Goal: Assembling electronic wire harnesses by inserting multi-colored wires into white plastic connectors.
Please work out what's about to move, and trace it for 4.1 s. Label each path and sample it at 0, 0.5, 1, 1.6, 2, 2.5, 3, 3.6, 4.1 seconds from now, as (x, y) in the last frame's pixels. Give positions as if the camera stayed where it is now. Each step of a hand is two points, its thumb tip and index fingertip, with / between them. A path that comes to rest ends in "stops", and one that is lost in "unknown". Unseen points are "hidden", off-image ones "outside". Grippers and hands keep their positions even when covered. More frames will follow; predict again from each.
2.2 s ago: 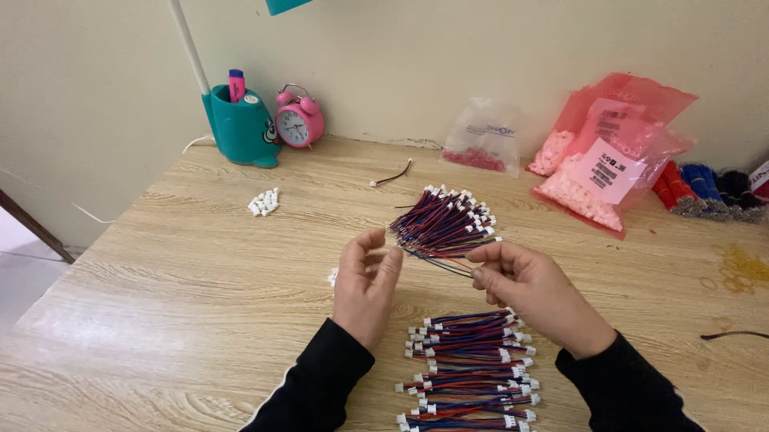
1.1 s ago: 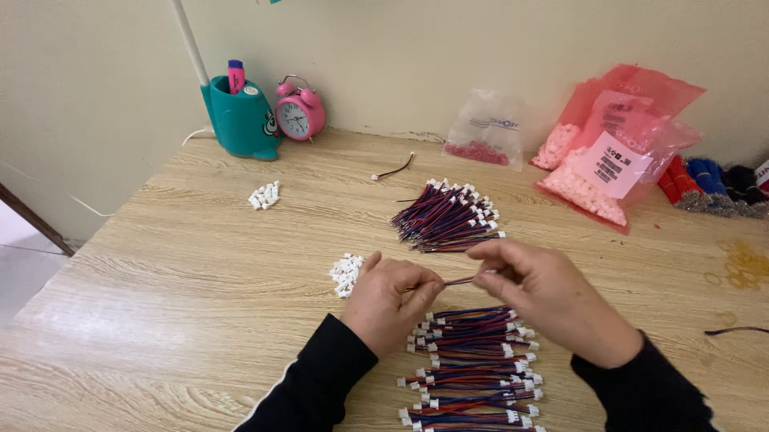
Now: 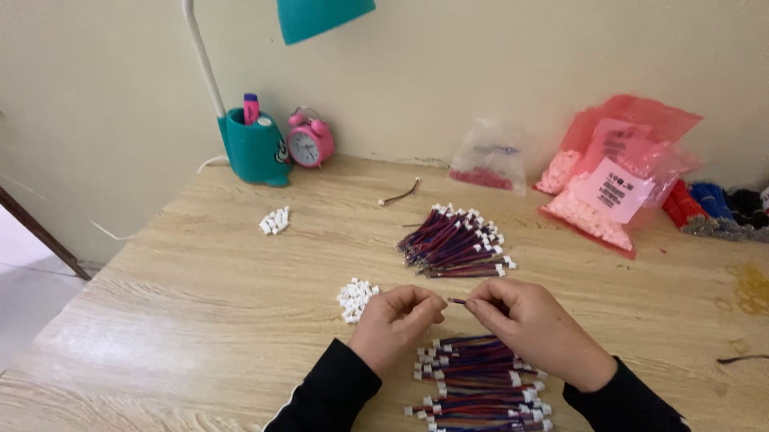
multi-colored wire harness: (464, 302) (456, 305) (452, 301) (453, 302) (452, 302) (451, 300) (452, 305) (443, 319) (444, 318)
left hand: (439, 303)/(442, 310) (440, 303)/(441, 309) (436, 300)/(437, 303) (421, 284)/(423, 291) (441, 301)/(441, 308) (436, 301)/(439, 302) (442, 305)/(440, 306) (374, 285)/(373, 276) (402, 299)/(401, 297)
right hand: (468, 302)/(472, 317) (461, 306)/(467, 320) (455, 305)/(452, 311) (456, 304)/(467, 322) (455, 304)/(459, 320) (452, 303)/(446, 304) (458, 305)/(456, 313) (448, 320)/(451, 332) (449, 319)/(448, 327)

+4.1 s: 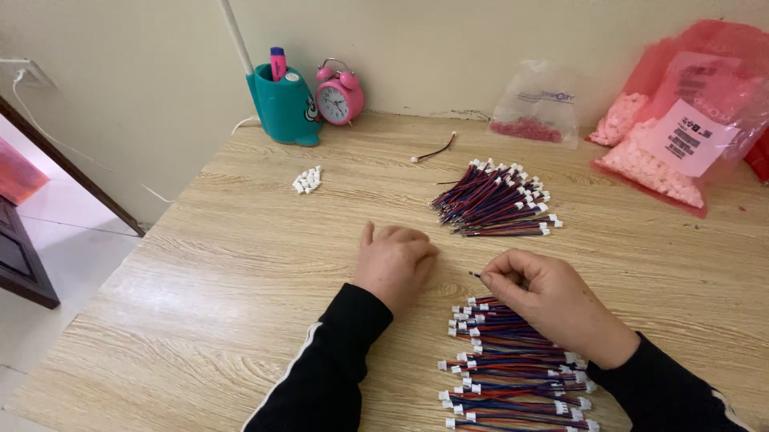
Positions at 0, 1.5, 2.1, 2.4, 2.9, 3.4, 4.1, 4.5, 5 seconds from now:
multi-colored wire harness: (481, 277) (494, 269) stops
left hand: (436, 258)/(435, 256) (468, 260)/(476, 259) (470, 261)/(482, 263) (471, 262)/(483, 263) (472, 262)/(481, 261) (480, 269)/(478, 273) (476, 264)/(477, 265) stops
right hand: (486, 278)/(484, 286) (499, 270)/(501, 283) (500, 273)/(499, 286) (501, 272)/(502, 285) (502, 271)/(503, 280) (502, 273)/(505, 283) (495, 265)/(492, 272) (499, 267)/(500, 276) (499, 267)/(501, 279)

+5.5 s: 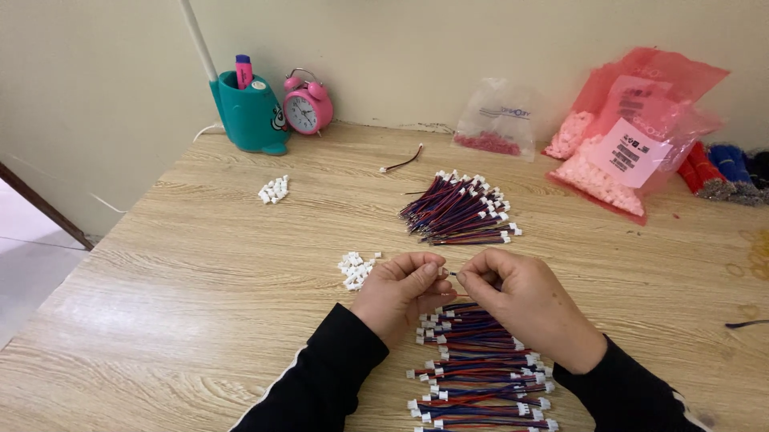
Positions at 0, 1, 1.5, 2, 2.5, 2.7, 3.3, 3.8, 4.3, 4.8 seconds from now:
multi-colored wire harness: (455, 275) (452, 281) (448, 272) (453, 274) (451, 273) (450, 273) (449, 272) (474, 289) (487, 301) (487, 301)
left hand: (435, 268)/(438, 264) (442, 278)/(445, 271) (431, 266)/(434, 261) (436, 270)/(438, 264) (435, 271)/(438, 264) (436, 269)/(438, 264) (435, 269)/(438, 265) (440, 275)/(441, 270) (455, 299)/(458, 304) (448, 289)/(454, 285)
right hand: (464, 276)/(465, 288) (460, 282)/(464, 292) (452, 284)/(445, 286) (463, 281)/(471, 286) (460, 277)/(466, 285) (459, 275)/(462, 282) (457, 274)/(457, 281) (490, 257)/(476, 248) (499, 247)/(507, 237) (504, 246)/(509, 246)

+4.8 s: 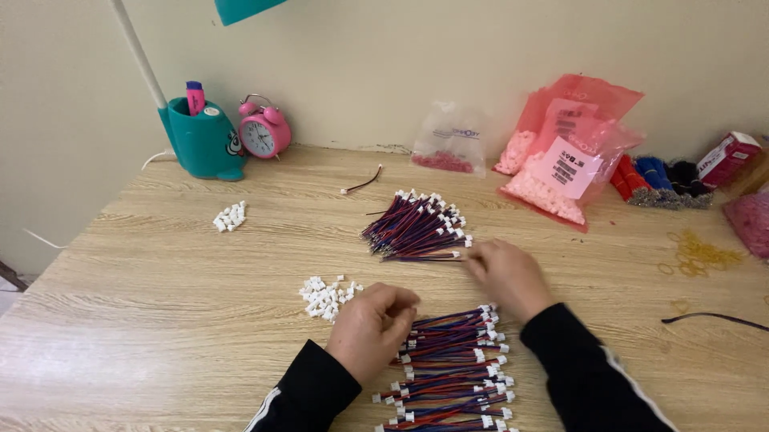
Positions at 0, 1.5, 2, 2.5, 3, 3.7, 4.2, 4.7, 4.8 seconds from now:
multi-colored wire harness: (427, 257) (419, 267) (411, 298) (413, 285) (411, 282) (410, 292) stops
left hand: (411, 308)/(417, 304) (380, 283)/(385, 280) (408, 302)/(406, 302) (399, 289)/(400, 280) (397, 280)/(400, 280) (401, 286)/(403, 289) stops
right hand: (464, 261)/(468, 261) (452, 262)/(448, 251) (414, 296)/(409, 298) (426, 284)/(421, 290) (423, 279)/(419, 287) (412, 289)/(413, 298) (420, 288)/(423, 303) (413, 292)/(415, 305) (416, 292)/(420, 306)

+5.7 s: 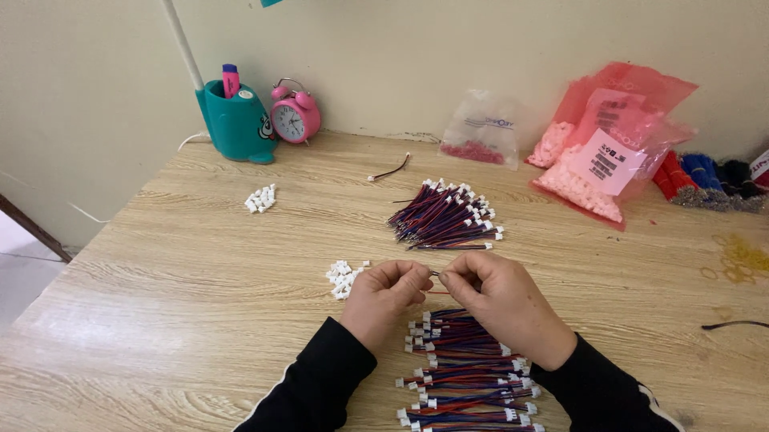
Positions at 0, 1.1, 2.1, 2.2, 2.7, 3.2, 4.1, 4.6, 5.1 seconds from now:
left hand: (427, 269)/(430, 277) (426, 274)/(427, 279) (425, 275)/(426, 277) (426, 277)/(429, 280) (380, 279)/(375, 261) (395, 269)/(392, 269) (412, 274)/(414, 264) (418, 281)/(422, 270) (418, 283)/(419, 266)

